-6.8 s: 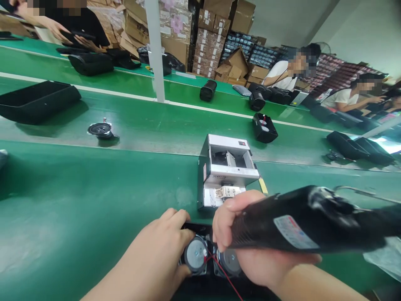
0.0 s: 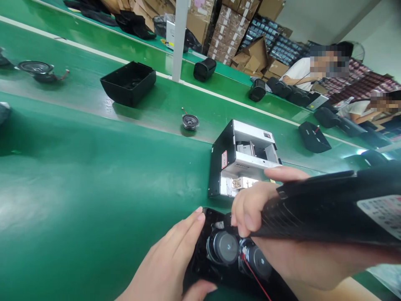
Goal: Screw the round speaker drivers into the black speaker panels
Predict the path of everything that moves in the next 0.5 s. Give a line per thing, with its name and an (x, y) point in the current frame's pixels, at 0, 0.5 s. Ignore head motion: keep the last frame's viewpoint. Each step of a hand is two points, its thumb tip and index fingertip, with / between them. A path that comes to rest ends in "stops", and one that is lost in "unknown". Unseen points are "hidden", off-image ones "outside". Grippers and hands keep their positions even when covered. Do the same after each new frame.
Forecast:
black electric screwdriver: (329, 209) (320, 217)

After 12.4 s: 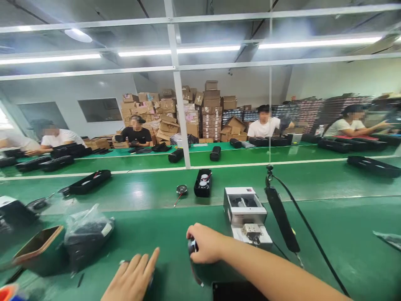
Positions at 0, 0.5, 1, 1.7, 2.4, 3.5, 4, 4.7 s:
round speaker driver: (135, 272) (157, 274) (154, 287) outside outside stops
round speaker driver: (192, 247) (199, 238) (201, 230) outside outside outside outside outside
left hand: (137, 279)/(164, 253) (156, 276)/(155, 257) (162, 295)/(161, 270) outside (247, 297)/outside outside (243, 293)/(254, 300) (247, 299)/outside
right hand: (187, 251)/(187, 239) (192, 243)/(192, 232) (204, 242)/(203, 227) outside outside outside outside outside

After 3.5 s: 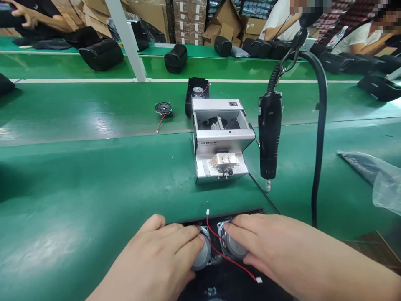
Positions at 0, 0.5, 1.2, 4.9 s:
black electric screwdriver: (269, 135) (269, 135) (269, 135) (387, 146)
black speaker panel: (215, 259) (215, 259) (215, 259) (167, 238)
round speaker driver: (232, 240) (231, 240) (231, 240) (202, 233)
left hand: (189, 250)/(203, 248) (191, 246)/(205, 247) (196, 248)/(203, 251) (184, 239)/(212, 230)
right hand: (246, 255)/(238, 251) (245, 258)/(228, 243) (246, 257)/(223, 235) (397, 163)/(313, 148)

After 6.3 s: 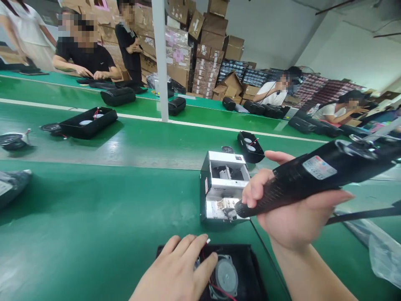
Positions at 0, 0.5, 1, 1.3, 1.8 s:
black electric screwdriver: (298, 180) (287, 176) (361, 261) (347, 248) (321, 239)
left hand: (209, 271)/(216, 255) (208, 274)/(214, 255) (208, 295)/(217, 255) (216, 292)/(220, 260) (214, 288)/(220, 262)
right hand: (373, 181)/(264, 155) (337, 186)/(253, 149) outside/(334, 207) outside/(316, 210) (345, 235)/(298, 209)

